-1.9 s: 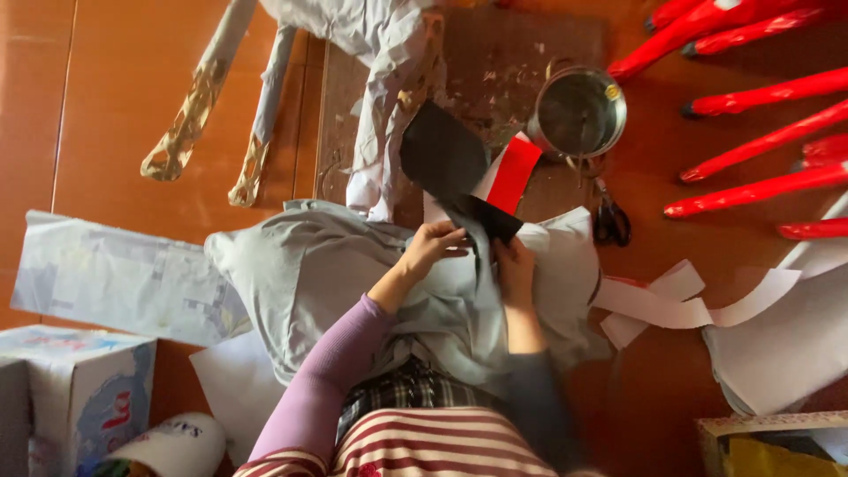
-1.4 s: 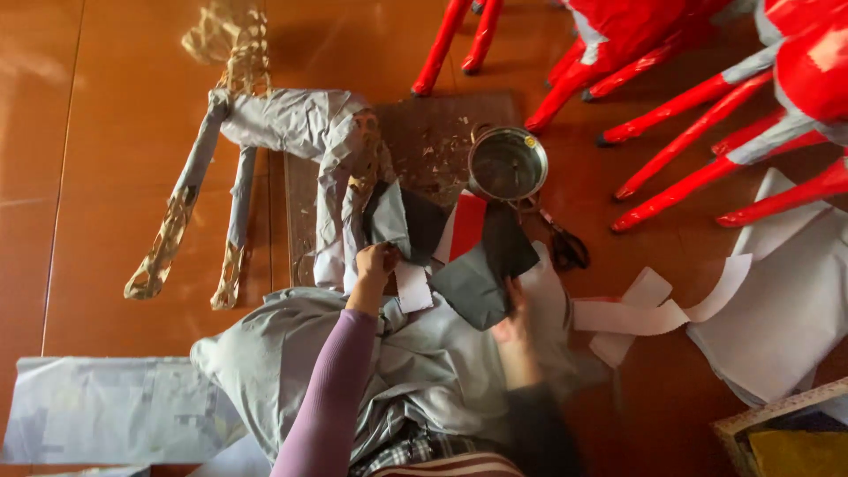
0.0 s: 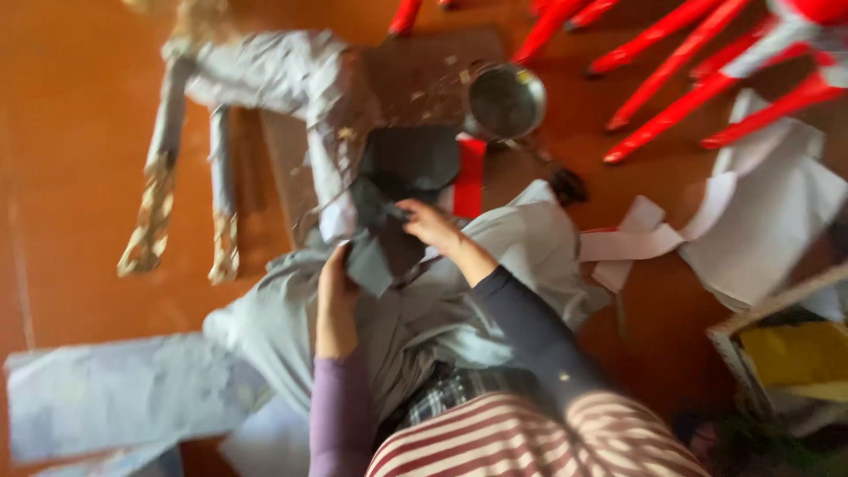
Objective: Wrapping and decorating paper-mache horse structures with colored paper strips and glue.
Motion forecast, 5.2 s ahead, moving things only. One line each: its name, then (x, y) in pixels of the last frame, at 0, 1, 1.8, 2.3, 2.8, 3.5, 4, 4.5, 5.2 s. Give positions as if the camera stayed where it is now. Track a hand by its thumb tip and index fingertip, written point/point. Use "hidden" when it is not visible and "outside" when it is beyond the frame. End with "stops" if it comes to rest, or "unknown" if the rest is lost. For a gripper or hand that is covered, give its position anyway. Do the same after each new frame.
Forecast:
paper-mache horse with white paper covering: (292, 86) (292, 86) (300, 144) (306, 152) (315, 156) (331, 159) (319, 173) stops
black paper sheet: (379, 248) (386, 248) (398, 223) stops
white paper sheet: (269, 440) (269, 440) (269, 440) (269, 440) (269, 440) (269, 440) (269, 440) (269, 440) (307, 455)
left hand: (345, 243)/(358, 239) (359, 242)/(360, 231) (353, 234)/(362, 222) (346, 233)/(358, 222) (359, 233)/(362, 226) (351, 221)/(354, 206) (330, 224)/(344, 204) (273, 310)/(241, 305) (269, 470)/outside
right hand: (404, 229)/(394, 208) (374, 221)/(375, 193) (350, 233)/(338, 188) (362, 244)/(335, 193) (355, 249)/(334, 196) (368, 246)/(370, 185) (382, 227)/(385, 190) (390, 247)/(384, 246) (376, 269)/(385, 274)

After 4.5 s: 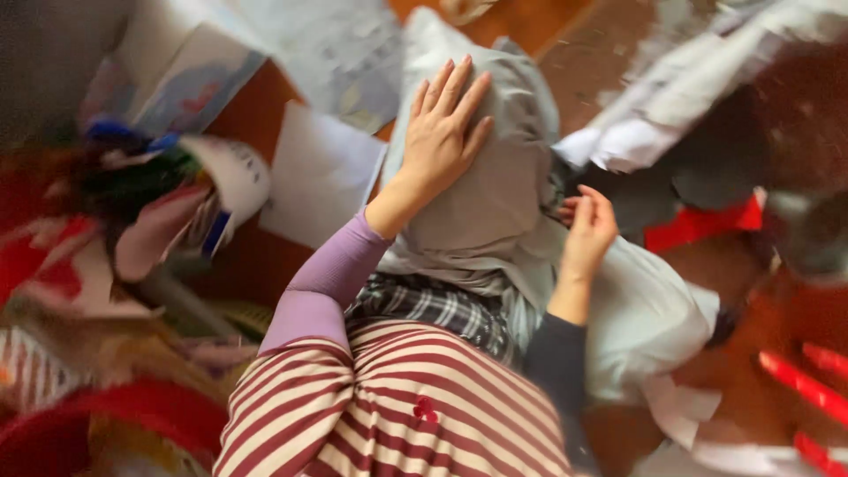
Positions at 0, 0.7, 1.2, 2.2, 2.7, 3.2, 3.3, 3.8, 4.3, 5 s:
white paper sheet: (322, 175) (318, 195) (286, 156) (463, 252) (458, 224) (476, 214) (477, 215) (515, 231) (632, 209) (638, 181)
torn white paper piece: hidden hidden hidden hidden hidden hidden hidden (411, 194) (371, 145) (366, 166)
left hand: (482, 116)/(479, 76) (282, 161)/(267, 160) (271, 109)/(275, 103) (478, 205)/(476, 198) (458, 179)/(447, 173) (464, 197)/(467, 149) (464, 196)/(467, 150) (466, 200)/(460, 149) (362, 135)/(373, 101) (625, 62)/(636, 44)
right hand: (586, 196)/(582, 187) (550, 190)/(546, 200) (535, 208)/(530, 210) (486, 196)/(493, 198) (521, 197)/(518, 191) (545, 185)/(538, 194) (548, 190)/(542, 196) (561, 214)/(561, 226) (667, 219)/(667, 224) (649, 200)/(673, 211)

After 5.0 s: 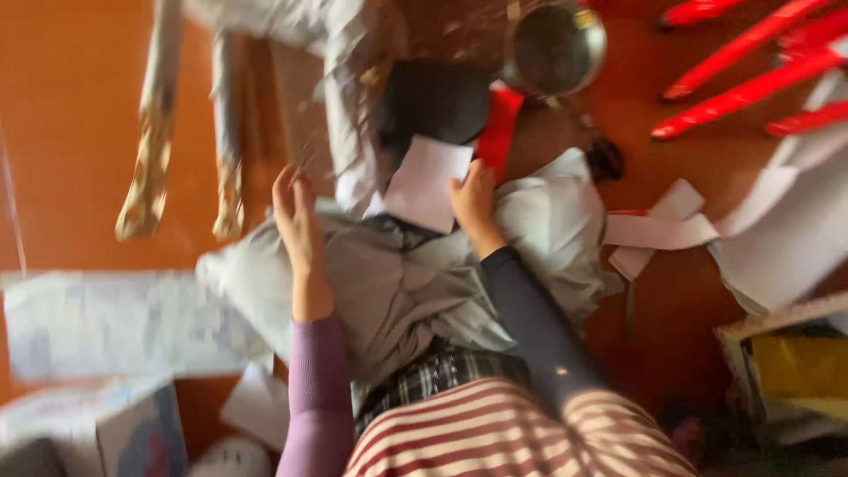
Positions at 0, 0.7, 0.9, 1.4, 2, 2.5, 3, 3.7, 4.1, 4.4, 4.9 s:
paper-mache horse with white paper covering: (325, 40) (319, 5) outside (350, 48) stops
black paper sheet: (404, 219) (404, 219) (406, 148) (411, 162) (344, 224) (362, 231) (356, 236) (364, 244) (373, 247) (367, 202) (364, 192)
white paper sheet: (427, 183) (419, 171) (403, 189) (398, 219) (378, 200) (388, 195) (376, 195) (363, 199) (358, 198) (342, 182) (342, 179)
left hand: (299, 185)/(294, 170) (306, 167)/(330, 155) (287, 170)/(331, 166) (364, 196)/(358, 171) (335, 188)/(339, 183) (346, 197)/(348, 192) (334, 203)/(353, 198) (334, 206)/(355, 199) (335, 205)/(357, 198) (341, 212)/(376, 199) (375, 199)/(376, 192)
right hand: (452, 177)/(469, 166) (438, 172)/(447, 173) (431, 178)/(436, 175) (413, 187)/(410, 167) (408, 202)/(412, 192) (417, 199)/(414, 196) (435, 189)/(441, 161) (403, 256)/(385, 216) (409, 234)/(392, 220) (386, 195)/(397, 185) (382, 169)/(392, 163)

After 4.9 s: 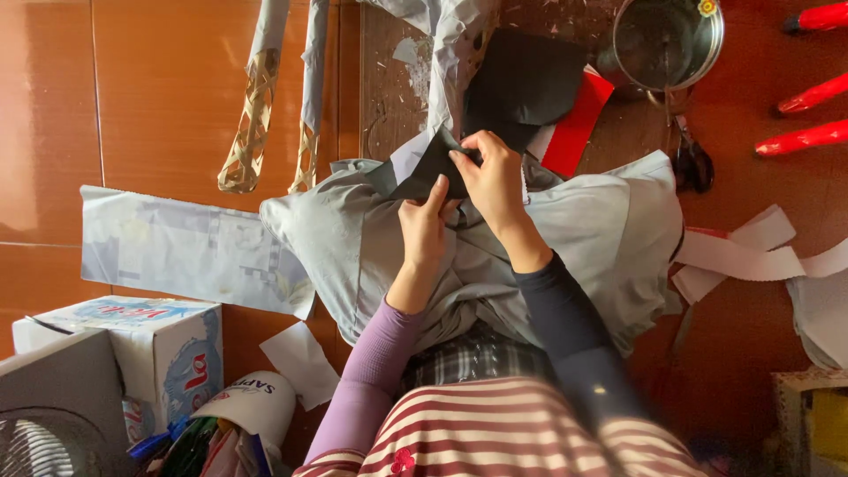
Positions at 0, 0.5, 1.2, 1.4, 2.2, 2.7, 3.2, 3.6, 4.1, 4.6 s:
black paper sheet: (431, 172) (438, 171) (450, 179) (454, 182) (455, 180) (419, 171) (413, 168) (416, 167) (408, 168) (405, 168)
left hand: (439, 180)/(441, 174) (441, 179)/(443, 176) (442, 144)/(435, 128) (453, 150)/(439, 120) (451, 156)/(444, 130) (416, 139)/(412, 120) (411, 139)/(409, 116) (409, 135)/(409, 115) (409, 136)/(410, 120) (408, 136)/(411, 128)
right hand: (454, 151)/(465, 147) (446, 130)/(462, 103) (450, 136)/(454, 131) (450, 139)/(454, 135) (496, 191)/(504, 186) (469, 189)/(473, 182) (391, 209)/(384, 182) (404, 174)/(405, 172) (418, 159)/(418, 159) (423, 153)/(425, 147)

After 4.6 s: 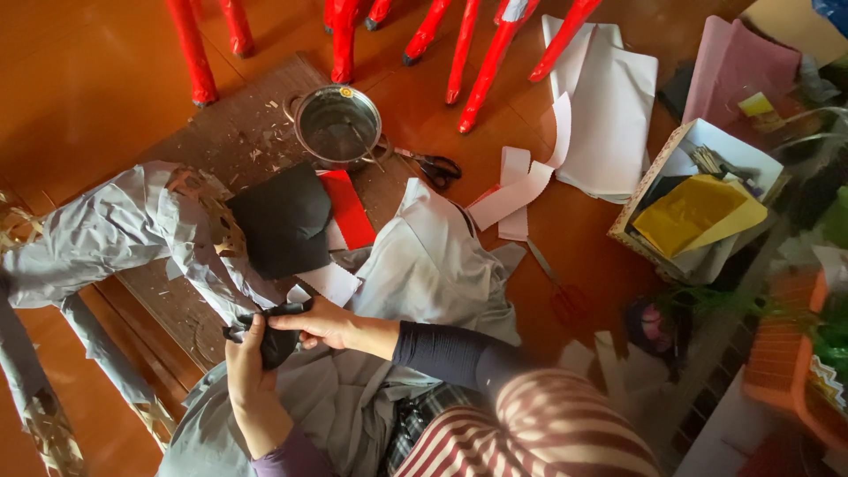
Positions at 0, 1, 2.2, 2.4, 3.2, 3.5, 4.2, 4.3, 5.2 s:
paper-mache horse with white paper covering: (119, 232) (119, 232) (119, 232) (119, 232) (119, 232) (119, 232) (119, 232) (119, 232) (171, 211)
black paper sheet: (274, 339) (275, 341) (279, 342) (280, 342) (290, 333) (298, 329) (296, 331) (293, 331) (285, 328)
left hand: (257, 316)/(259, 306) (258, 317)/(259, 307) (262, 317)/(264, 310) (264, 318)/(267, 309) (283, 314)/(280, 306) (290, 309)/(286, 298) (292, 313)/(292, 301) (288, 312)/(295, 301) (281, 304)/(285, 296)
right hand: (273, 321)/(275, 313) (271, 323)/(276, 315) (273, 319)/(273, 299) (270, 319)/(271, 309) (282, 309)/(281, 300) (297, 300)/(292, 292) (282, 306)/(289, 295) (280, 307)/(286, 296) (286, 325)/(278, 273)

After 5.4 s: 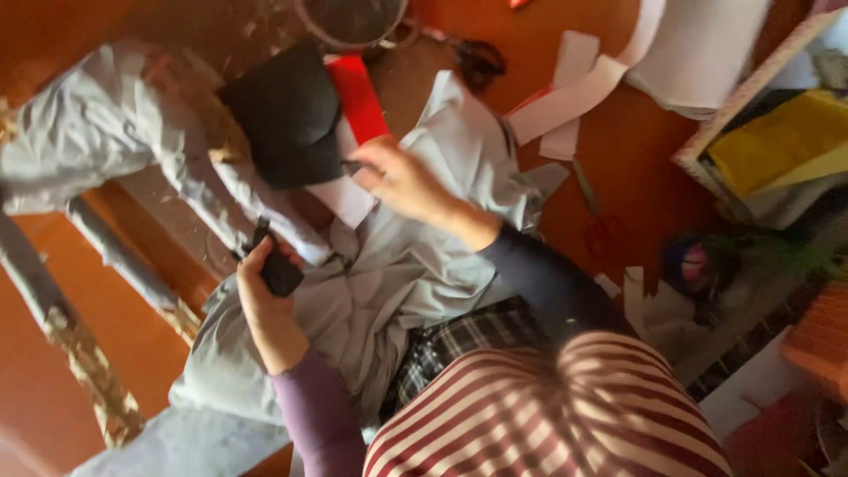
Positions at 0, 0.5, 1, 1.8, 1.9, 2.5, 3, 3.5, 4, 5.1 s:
paper-mache horse with white paper covering: (113, 126) (102, 139) (94, 140) (107, 139) (104, 141) (105, 145) (106, 139) (102, 151) (119, 181) (169, 199)
black paper sheet: (276, 265) (268, 279) (265, 279) (270, 283) (272, 283) (271, 285) (268, 283) (277, 282) (281, 277) (276, 269)
long white paper strip: (607, 74) (583, 98) (614, 147) (642, 182) stops
short red paper strip with white back: (570, 80) (570, 80) (570, 80) (570, 107) (570, 106) (568, 110) (579, 108) (582, 109) (481, 132) (352, 260)
left hand: (265, 242)/(274, 243) (254, 256)/(263, 256) (250, 256)/(256, 251) (254, 260)/(263, 254) (256, 260)/(265, 255) (256, 263)/(263, 257) (255, 262)/(260, 254) (263, 258)/(269, 256) (270, 251)/(278, 254) (270, 242)/(275, 248)
right hand: (357, 179)/(352, 158) (571, 127)/(578, 112) (627, 172)/(633, 175) (557, 168)/(557, 149) (556, 168)/(557, 152) (554, 169)/(554, 150) (555, 162)/(558, 150) (559, 144)/(557, 146) (524, 95)/(514, 93) (374, 233)/(353, 206)

